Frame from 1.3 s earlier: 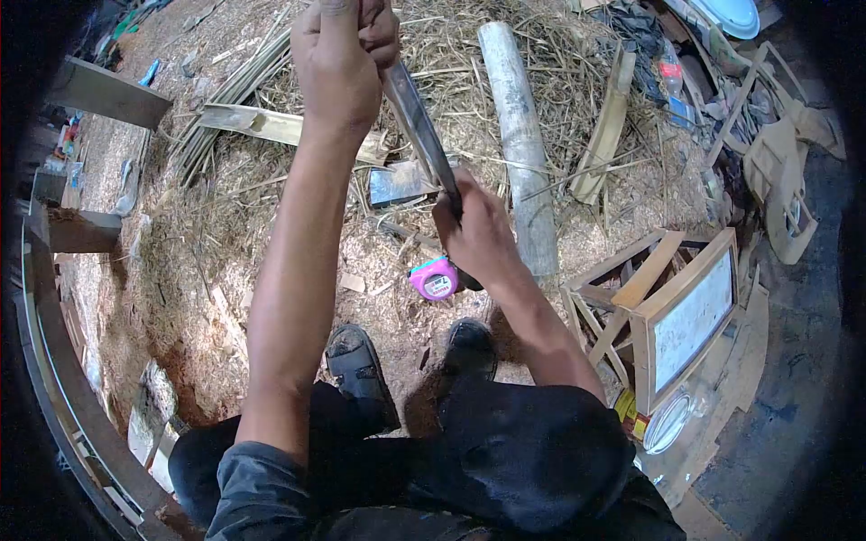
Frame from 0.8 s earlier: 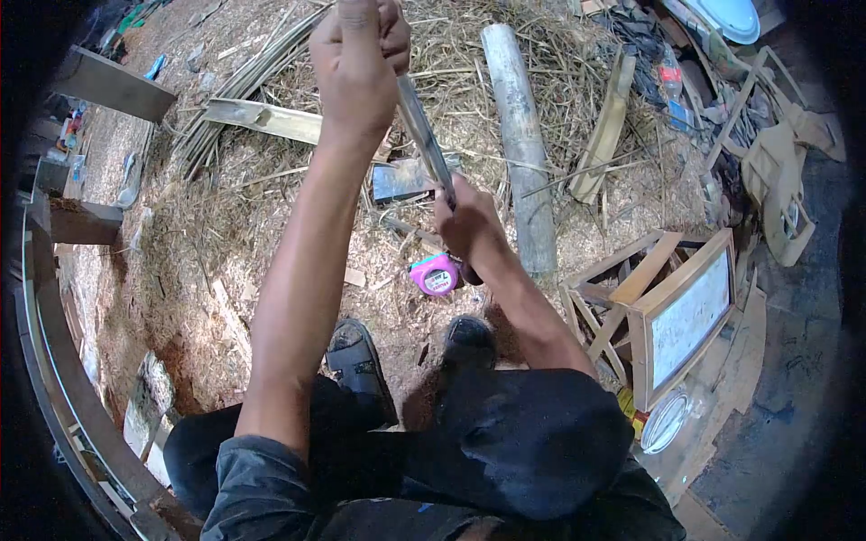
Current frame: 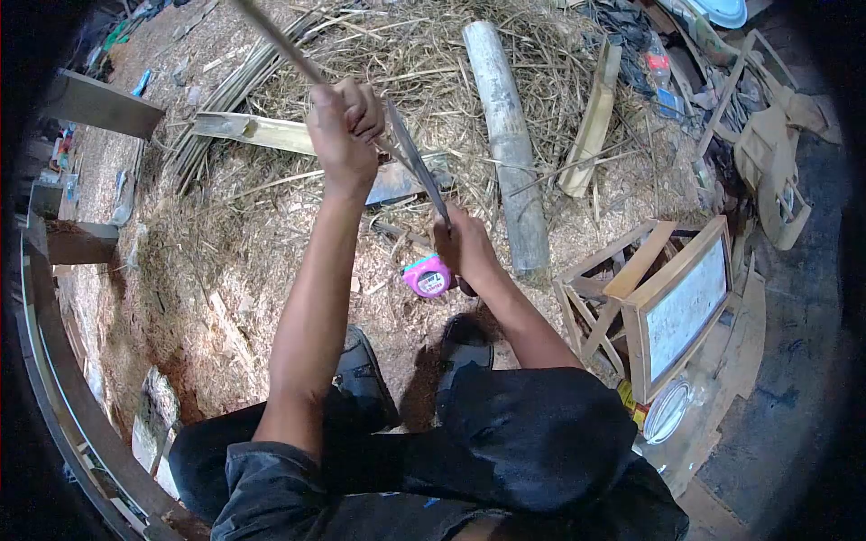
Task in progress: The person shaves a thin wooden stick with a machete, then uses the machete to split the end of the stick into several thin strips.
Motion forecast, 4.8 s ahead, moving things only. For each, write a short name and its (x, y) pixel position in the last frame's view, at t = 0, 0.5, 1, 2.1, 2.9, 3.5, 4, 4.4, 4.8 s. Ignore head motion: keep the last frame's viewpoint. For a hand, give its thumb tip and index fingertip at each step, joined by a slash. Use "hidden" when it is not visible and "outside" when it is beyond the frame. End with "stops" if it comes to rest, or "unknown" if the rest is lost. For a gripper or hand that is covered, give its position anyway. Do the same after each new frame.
thin bamboo stick: (325, 84) (329, 123) (342, 111) (336, 125) (342, 92) (378, 79) (394, 93) (369, 92) (373, 91)
machete with dark handle: (429, 187) (429, 187) (430, 189) (427, 186) (445, 204) stops
left hand: (303, 89)/(348, 124) (286, 121)/(343, 152) (304, 105)/(357, 139) (298, 133)/(356, 147) (329, 99)/(371, 126) (382, 84)/(400, 115) (401, 101)/(408, 86) (377, 93)/(376, 80) (382, 99)/(379, 86)
right hand: (440, 219)/(441, 222) (442, 213)/(441, 235) (451, 219)/(447, 243) (444, 226)/(447, 241) (455, 234)/(459, 247) (441, 225)/(449, 230) (453, 231)/(460, 241) (453, 242)/(458, 244) (452, 242)/(456, 240)

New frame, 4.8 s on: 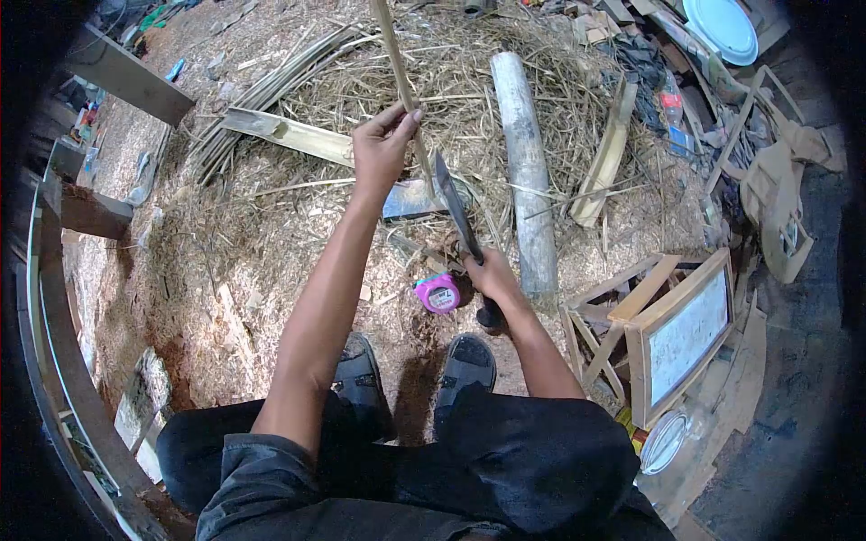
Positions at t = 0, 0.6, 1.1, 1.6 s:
thin bamboo stick: (409, 105) (418, 63) (433, 36) (427, 40)
left hand: (417, 114)/(415, 102) (423, 86)/(427, 82) (432, 49)/(437, 42) (439, 54)/(429, 56)

